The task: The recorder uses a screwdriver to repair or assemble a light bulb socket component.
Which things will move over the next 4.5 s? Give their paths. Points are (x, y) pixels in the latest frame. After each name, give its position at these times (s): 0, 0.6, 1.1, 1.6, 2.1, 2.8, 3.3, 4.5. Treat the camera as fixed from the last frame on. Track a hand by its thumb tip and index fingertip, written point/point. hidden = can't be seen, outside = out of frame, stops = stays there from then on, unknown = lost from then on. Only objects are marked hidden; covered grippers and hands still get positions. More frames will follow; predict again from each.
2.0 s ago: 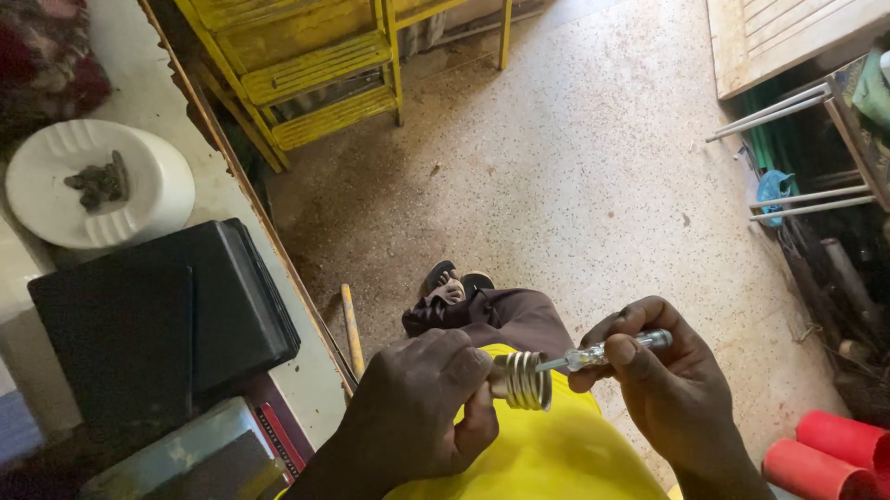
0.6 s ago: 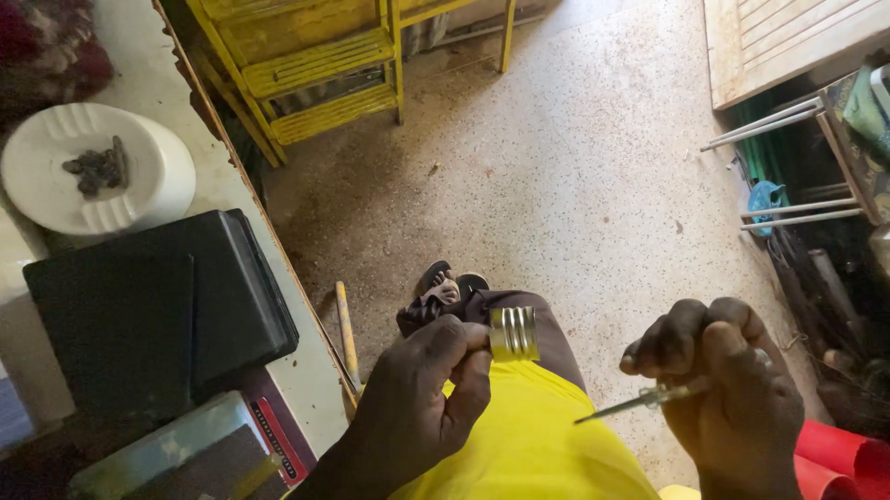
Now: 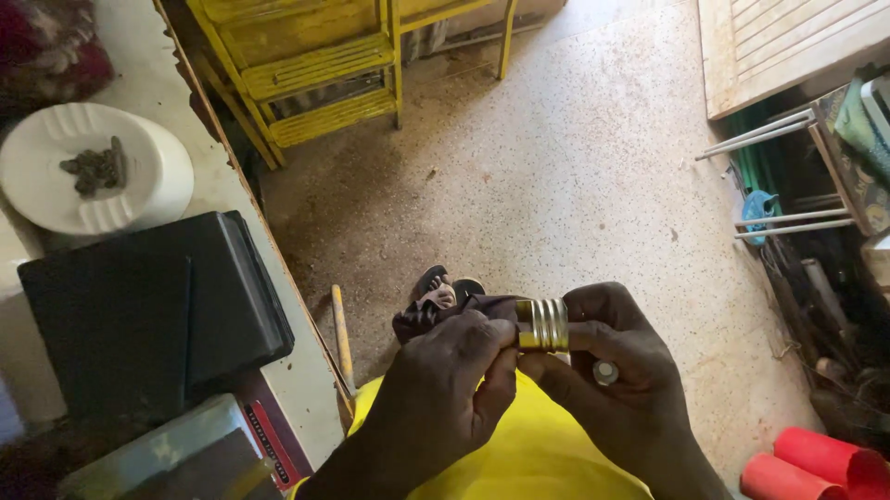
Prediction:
clear-handled tester screwdriver: (605, 372) (609, 347) (599, 353) (594, 355) (592, 356) stops
left hand: (509, 352)/(505, 333) (515, 358)/(509, 326) (510, 361)/(506, 336) (509, 356)/(498, 340) (497, 347)/(496, 335) (505, 346)/(495, 344) (505, 350)/(491, 346) (504, 351)/(496, 338)
right hand: (533, 364)/(535, 328) (548, 345)/(541, 337) (541, 349)/(531, 344) (537, 347)/(529, 344) (531, 349)/(524, 342) stops

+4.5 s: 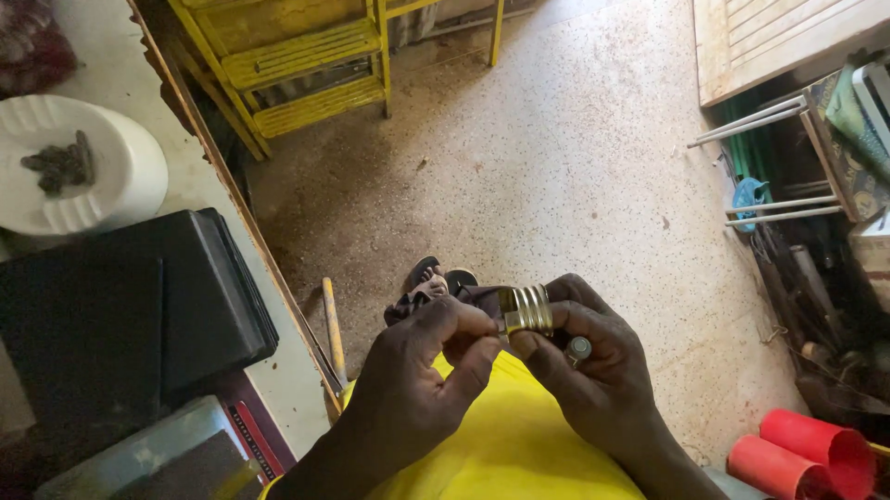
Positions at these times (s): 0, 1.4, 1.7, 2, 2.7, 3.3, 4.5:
threaded metal bulb socket shell: (526, 310) (527, 318) (502, 307) (491, 313) (517, 307) (513, 310) (501, 319)
clear-handled tester screwdriver: (577, 350) (585, 330) (588, 317) (609, 343) (581, 354) (566, 360) (600, 352)
left hand: (493, 349)/(485, 335) (498, 360)/(494, 264) (506, 335)/(508, 261) (503, 330)/(482, 274) (517, 336)/(505, 275) (515, 329)/(496, 291) (521, 321)/(492, 281)
right hand: (520, 341)/(514, 335) (559, 336)/(529, 321) (545, 325)/(530, 307) (551, 324)/(548, 317) (525, 337)/(509, 337) (514, 345)/(499, 347) (537, 329)/(538, 304)

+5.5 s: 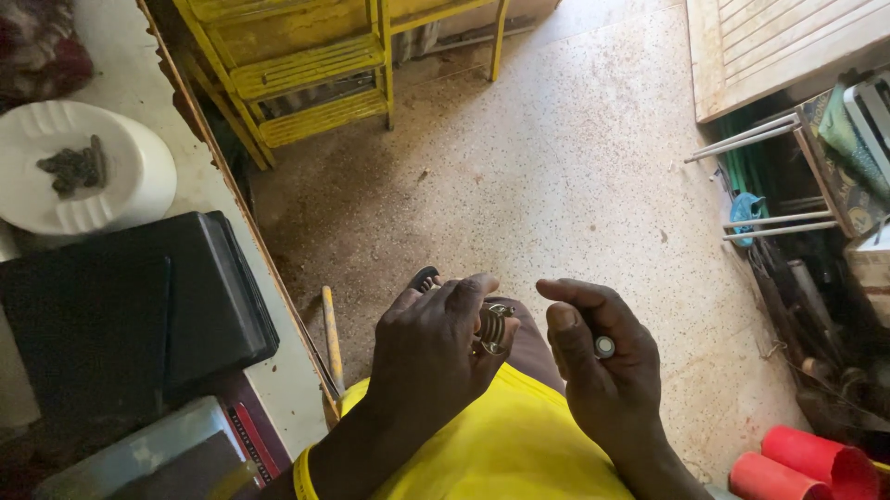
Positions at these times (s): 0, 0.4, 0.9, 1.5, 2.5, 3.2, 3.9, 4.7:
threaded metal bulb socket shell: (492, 326) (492, 327) (493, 324) (496, 326) (487, 317) (491, 310) (516, 302) (470, 299)
clear-handled tester screwdriver: (604, 346) (601, 349) (580, 351) (578, 352) (569, 374) (594, 335) (570, 331) (553, 360)
left hand: (511, 325)/(490, 279) (512, 326)/(489, 279) (512, 325)/(489, 277) (508, 329)/(492, 279) (525, 345)/(485, 306) (525, 325)/(487, 300) (498, 343)/(503, 273) (458, 299)/(484, 287)
right hand: (561, 316)/(547, 292) (559, 319)/(544, 293) (527, 326)/(523, 295) (526, 326)/(523, 303) (516, 351)/(505, 324) (555, 338)/(564, 310) (531, 334)/(525, 329) (548, 389)/(542, 324)

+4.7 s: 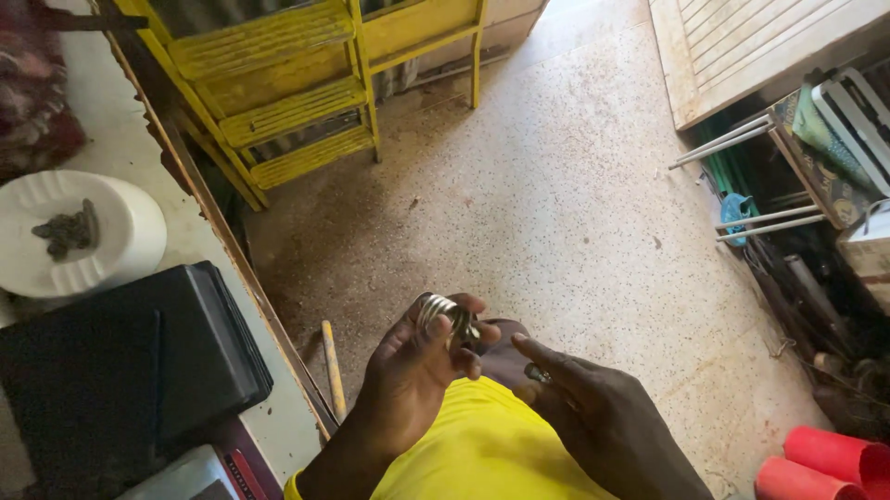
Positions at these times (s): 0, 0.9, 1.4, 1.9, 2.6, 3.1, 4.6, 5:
threaded metal bulb socket shell: (446, 319) (446, 320) (446, 322) (440, 324) (434, 316) (433, 315) (415, 316) (412, 323)
clear-handled tester screwdriver: (535, 372) (487, 359) (484, 362) (472, 365) (477, 353) (477, 358) (461, 357) (448, 360)
left hand: (433, 321)/(460, 306) (452, 323)/(465, 332) (449, 330)/(457, 341) (449, 338)/(454, 347) (412, 307)/(429, 322) (441, 322)/(453, 321) (426, 323)/(438, 318) (419, 328)/(429, 316)
right hand: (533, 402)/(522, 337) (494, 385)/(488, 342) (492, 391)/(488, 352) (479, 392)/(477, 357) (481, 378)/(481, 341) (471, 377)/(472, 347) (459, 382)/(458, 342) (467, 371)/(450, 367)

